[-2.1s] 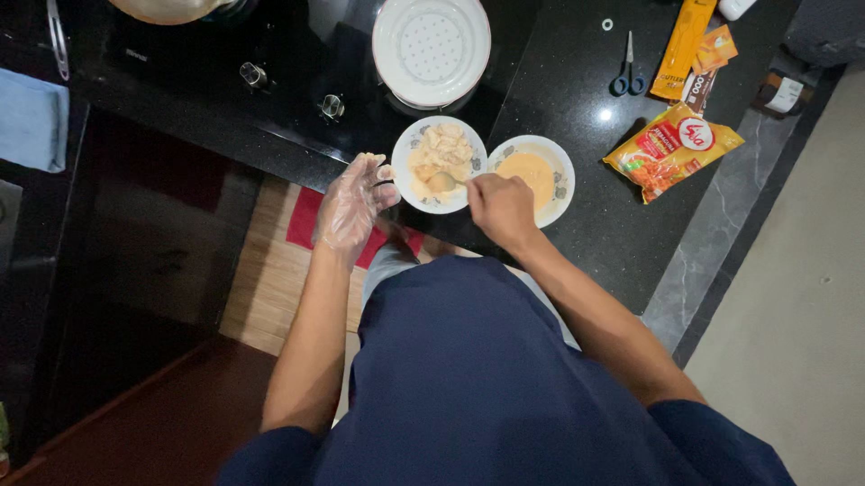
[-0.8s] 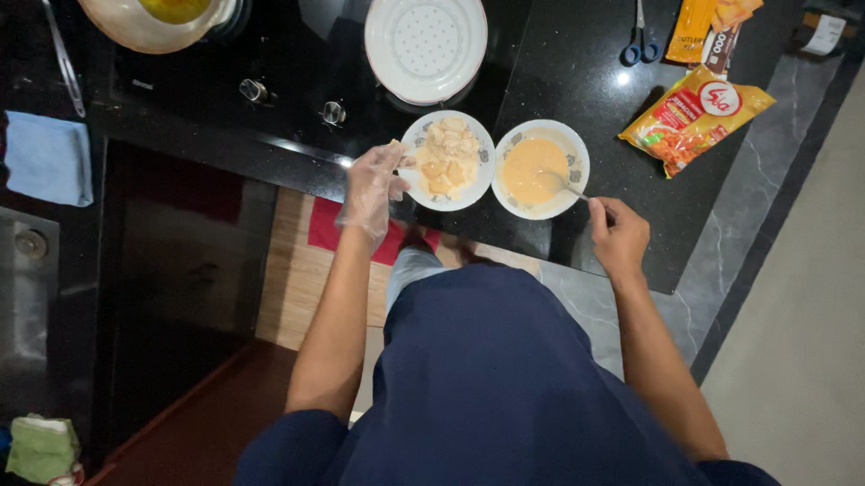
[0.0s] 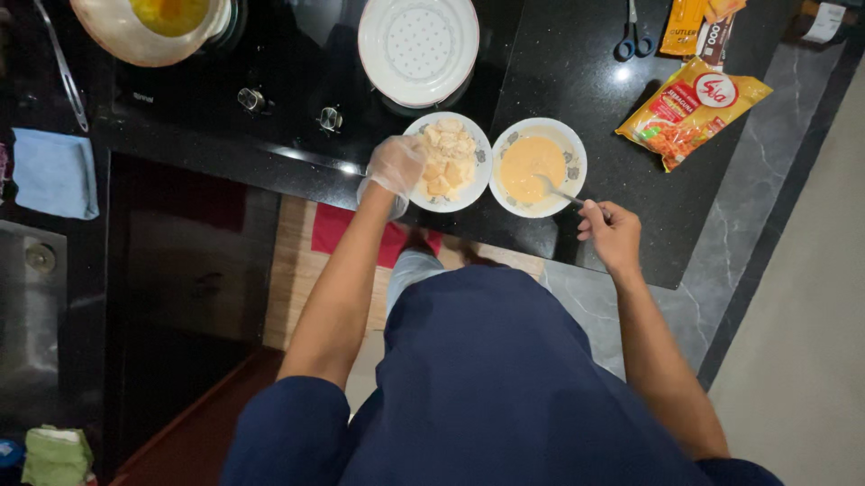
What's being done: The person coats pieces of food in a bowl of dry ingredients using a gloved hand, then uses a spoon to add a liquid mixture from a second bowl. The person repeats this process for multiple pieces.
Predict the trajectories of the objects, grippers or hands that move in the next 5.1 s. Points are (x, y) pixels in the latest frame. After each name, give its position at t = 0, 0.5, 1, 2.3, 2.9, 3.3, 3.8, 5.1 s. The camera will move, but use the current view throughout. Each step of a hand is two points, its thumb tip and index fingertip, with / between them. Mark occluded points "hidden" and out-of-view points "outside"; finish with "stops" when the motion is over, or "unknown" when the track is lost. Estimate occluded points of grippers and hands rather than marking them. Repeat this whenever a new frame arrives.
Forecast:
left hand: (419, 146)/(419, 149) (426, 158)/(427, 156) (416, 180)/(417, 162) (439, 150)/(431, 154) (444, 149)/(436, 155) (450, 159)/(440, 159) stops

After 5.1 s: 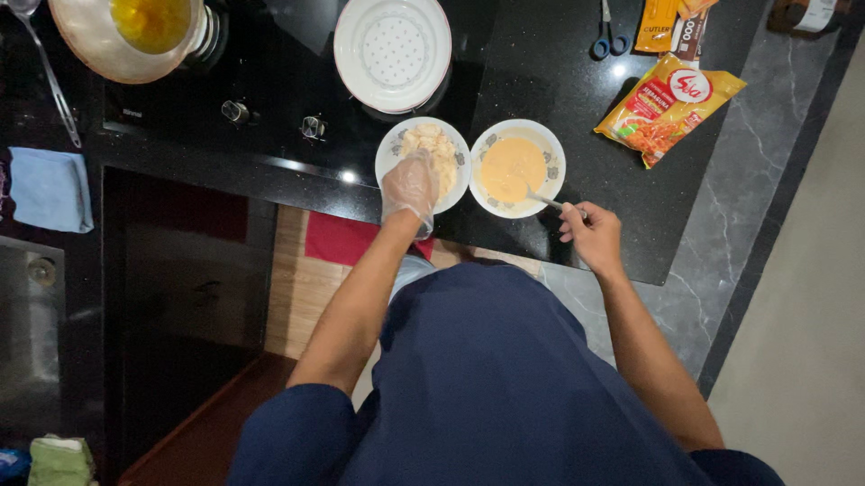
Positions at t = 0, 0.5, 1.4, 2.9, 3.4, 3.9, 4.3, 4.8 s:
left hand: (435, 166)/(431, 165) (410, 151)/(409, 163) (411, 156)/(412, 152) (438, 176)/(430, 172) (429, 173)/(433, 175) (437, 169)/(430, 161) (427, 166)/(427, 164) (429, 173)/(418, 169)

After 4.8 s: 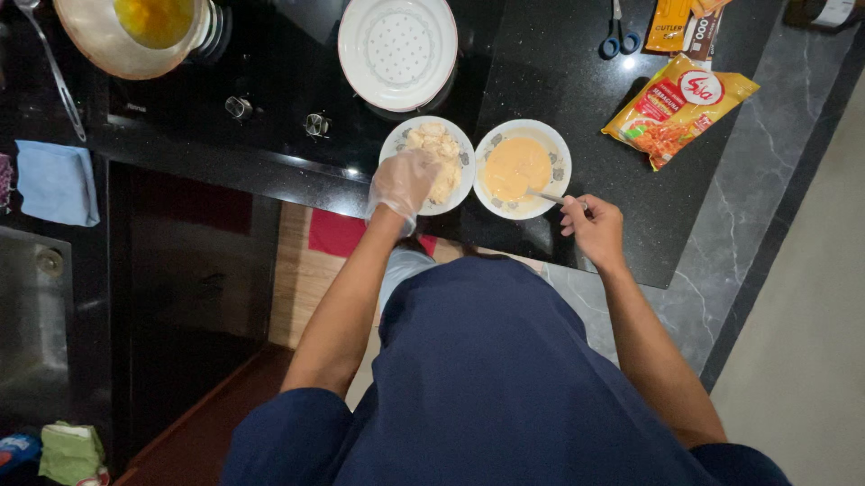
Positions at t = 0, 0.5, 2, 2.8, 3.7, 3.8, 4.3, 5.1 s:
left hand: (429, 169)/(418, 166) (433, 180)/(425, 178) (416, 163)/(408, 155) (442, 184)/(424, 169) (406, 169)/(398, 174) (410, 168)/(399, 172) (420, 170)/(413, 167) (413, 152)/(402, 154)

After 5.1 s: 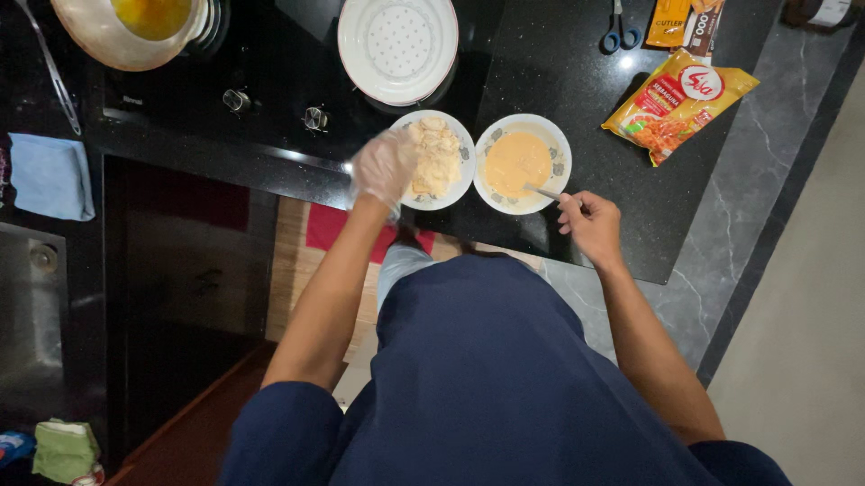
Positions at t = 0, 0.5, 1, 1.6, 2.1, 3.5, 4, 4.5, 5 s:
left hand: (414, 147)/(403, 149) (446, 176)/(445, 180) (443, 170)/(443, 173) (400, 167)/(398, 172) (443, 164)/(411, 148) (404, 163)/(403, 167) (418, 163)/(415, 170) (421, 166)/(419, 170) (410, 169)/(406, 172)

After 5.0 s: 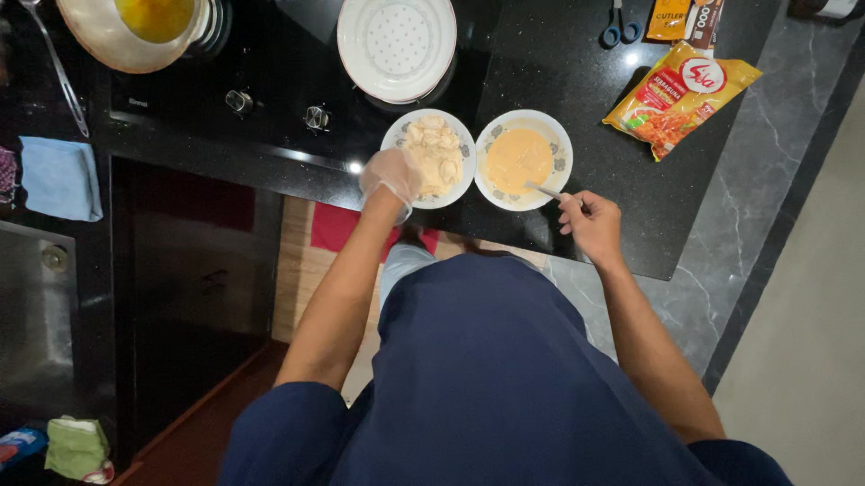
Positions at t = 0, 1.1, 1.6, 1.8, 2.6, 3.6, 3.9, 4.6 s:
left hand: (409, 169)/(405, 172) (440, 172)/(435, 170) (432, 169)/(432, 167) (427, 187)/(421, 182) (420, 170)/(412, 167) (427, 173)/(426, 175) (431, 182)/(427, 184) (429, 186)/(411, 168)

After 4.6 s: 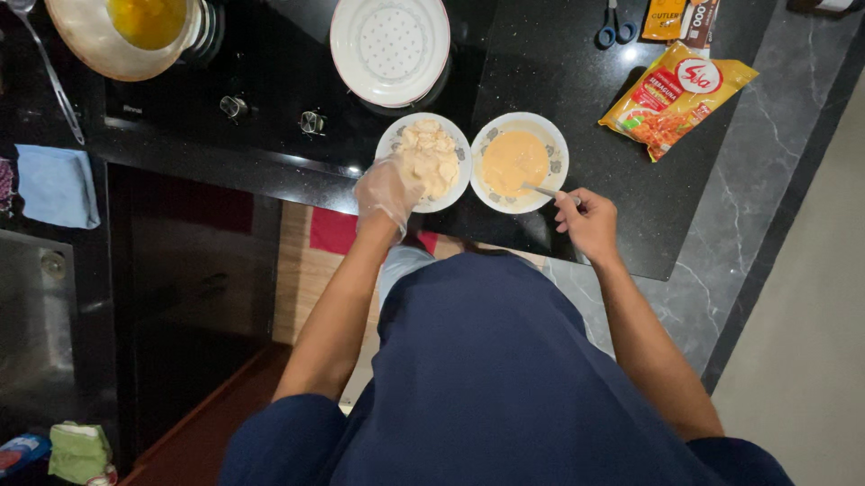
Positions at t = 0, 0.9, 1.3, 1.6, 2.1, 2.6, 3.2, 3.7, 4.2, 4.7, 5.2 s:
metal spoon: (549, 192) (553, 193) (554, 191) (553, 192) (552, 192) (551, 192) (551, 191) (548, 185) (549, 188) (549, 188) (541, 173)
flour-coated food pieces: (428, 158) (438, 158) (433, 156) (433, 157) (434, 153) (435, 156) (431, 147) (432, 158) (430, 151) (430, 151) (416, 142)
left hand: (427, 186)/(408, 169) (436, 161)/(414, 133) (427, 176)/(394, 151) (435, 176)/(404, 153) (426, 172)/(411, 164) (436, 149)/(404, 139) (444, 175)/(433, 174) (428, 148)/(399, 135) (430, 141)/(416, 156) (420, 136)/(420, 152) (416, 153)/(414, 144)
right hand: (559, 195)/(558, 206) (565, 195)/(563, 206) (566, 195)/(563, 206) (564, 195)/(561, 206) (563, 195)/(561, 207) (562, 195)/(560, 206) (561, 195)/(561, 205) (555, 188)/(557, 195) (461, 224)/(488, 198) (393, 222)/(404, 216) (552, 179)/(552, 195)

